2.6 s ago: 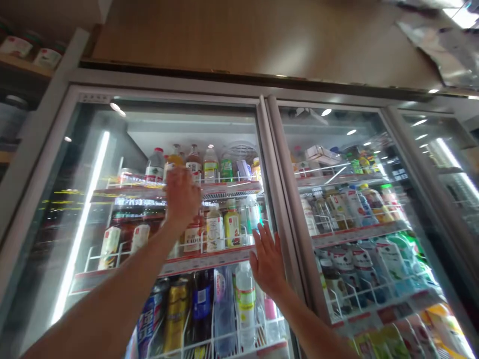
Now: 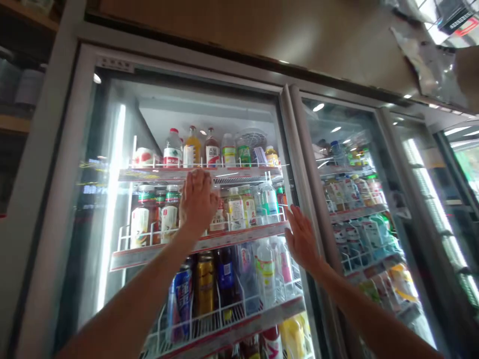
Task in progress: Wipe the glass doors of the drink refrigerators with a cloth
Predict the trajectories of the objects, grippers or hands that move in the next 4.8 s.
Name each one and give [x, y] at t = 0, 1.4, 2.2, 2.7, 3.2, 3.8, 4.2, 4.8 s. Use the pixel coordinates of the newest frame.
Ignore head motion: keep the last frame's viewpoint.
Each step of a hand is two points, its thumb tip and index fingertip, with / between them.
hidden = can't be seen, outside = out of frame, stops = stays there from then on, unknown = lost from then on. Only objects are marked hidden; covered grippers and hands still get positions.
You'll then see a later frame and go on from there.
small beige cloth: [200, 182] [268, 254] [150, 216] [123, 229] [198, 309] [208, 241] [226, 237] [219, 272]
left hand: [221, 203]/[219, 184] [266, 276]/[279, 259] [155, 244]/[171, 224] [139, 259]/[147, 237] [184, 321]/[204, 302] [215, 280]/[220, 254] [231, 269]/[229, 250] [219, 321]/[218, 293]
right hand: [288, 228]/[289, 210] [304, 269]/[298, 249] [240, 274]/[230, 254] [232, 282]/[219, 262] [243, 312]/[226, 289] [282, 326]/[269, 301] [286, 335]/[272, 311] [217, 309]/[213, 281]

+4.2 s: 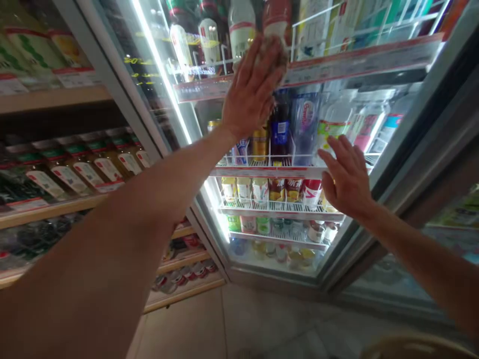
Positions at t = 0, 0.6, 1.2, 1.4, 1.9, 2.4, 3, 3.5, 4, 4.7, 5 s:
small beige cloth: [272, 55] [259, 107] [325, 133] [361, 23] [244, 150] [201, 171] [216, 108] [293, 148] [373, 159] [304, 53] outside
left hand: [275, 107]/[277, 85] [258, 151]/[254, 121] [245, 168]/[232, 145] [243, 168]/[231, 146] [228, 180]/[228, 163] [192, 193]/[188, 176] [193, 194]/[187, 177] [233, 183]/[236, 163] [255, 171]/[258, 148] [219, 91]/[203, 46] [210, 88]/[193, 42]
right hand: [323, 175]/[316, 151] [256, 141]/[252, 115] [329, 146]/[339, 118] [346, 95]/[371, 39] [263, 152]/[243, 142] [212, 170]/[192, 166] [226, 152]/[211, 140] [297, 166]/[285, 147] [367, 164]/[385, 139] [335, 65]/[334, 8] [340, 27]/outside

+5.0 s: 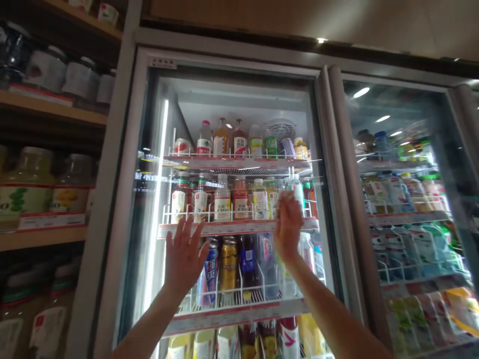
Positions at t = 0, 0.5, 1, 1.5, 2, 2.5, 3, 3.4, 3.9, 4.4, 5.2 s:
small beige cloth: [287, 200] [233, 199] [282, 182] [263, 167] [265, 158] [253, 170] [181, 152] [205, 155] [177, 165] [151, 164] [200, 171]
left hand: [206, 241]/[204, 219] [205, 240]/[200, 219] [198, 238]/[193, 216] [190, 204]/[182, 186] [194, 197]/[184, 179] [262, 182]/[253, 161] [209, 160]/[202, 143] [222, 169]/[217, 153] [196, 177]/[196, 161] [189, 170]/[183, 152] [211, 187]/[214, 171]
right hand: [282, 222]/[282, 202] [246, 211]/[243, 194] [263, 198]/[265, 177] [262, 180]/[264, 164] [263, 174]/[262, 159] [259, 194]/[258, 173] [290, 188]/[294, 171] [292, 189]/[296, 172] [295, 193]/[297, 176] stops

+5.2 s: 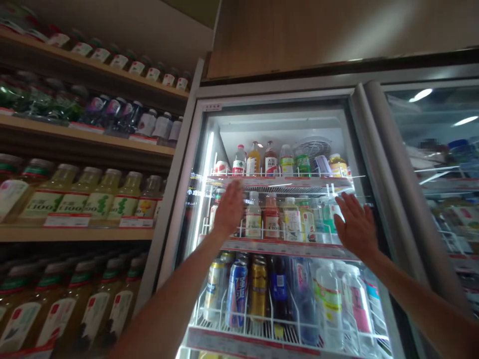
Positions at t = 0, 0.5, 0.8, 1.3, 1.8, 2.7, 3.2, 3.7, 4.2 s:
small beige cloth: [236, 188] [205, 192] [233, 197] [199, 190] [253, 192] [264, 203] [211, 196] [236, 205] [262, 218]
left hand: [244, 204]/[248, 189] [232, 203]/[227, 186] [244, 212]/[245, 196] [227, 203]/[224, 186] [256, 206]/[257, 190] [259, 221]/[266, 204] [234, 213]/[232, 195] [246, 224]/[245, 206] [254, 232]/[261, 215]
right hand: [334, 215]/[335, 197] [335, 215]/[335, 198] [336, 217]/[336, 199] [336, 218]/[337, 199] [337, 218]/[337, 199] [338, 218]/[336, 199] [337, 218]/[336, 201] [330, 221]/[339, 201] [331, 227]/[336, 207]

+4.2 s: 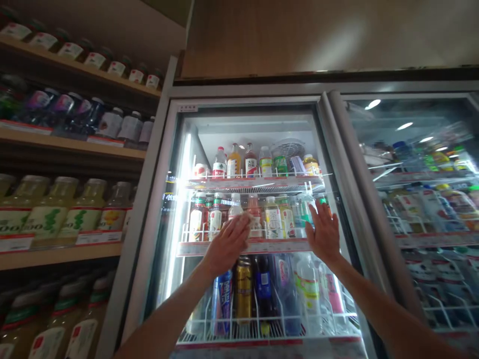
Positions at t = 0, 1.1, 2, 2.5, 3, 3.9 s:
small beige cloth: [243, 219] [262, 180] [288, 191] [277, 237] [181, 207] [214, 248]
left hand: [236, 234]/[242, 217] [276, 205]/[278, 187] [298, 215]/[307, 199] [266, 248]/[278, 232] [208, 225]/[204, 206] [212, 263]/[214, 243]
right hand: [306, 222]/[309, 203] [308, 222]/[311, 202] [342, 231]/[340, 210] [297, 232]/[294, 213] stops

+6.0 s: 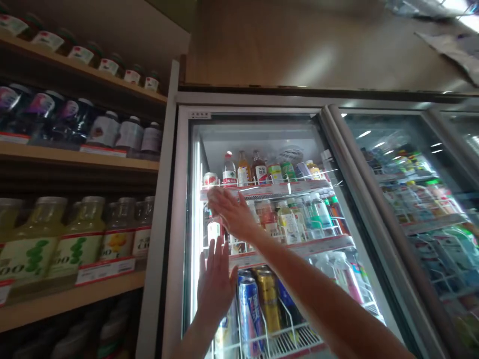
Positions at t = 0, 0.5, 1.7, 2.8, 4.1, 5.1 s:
small beige cloth: [213, 196] [242, 191] [299, 227] [210, 257] [322, 256] [215, 307]
right hand: [232, 209]/[221, 196] [246, 209]/[237, 196] [318, 240]/[307, 225] [226, 271]/[212, 259] [325, 276]/[316, 254] [230, 327]/[211, 316]

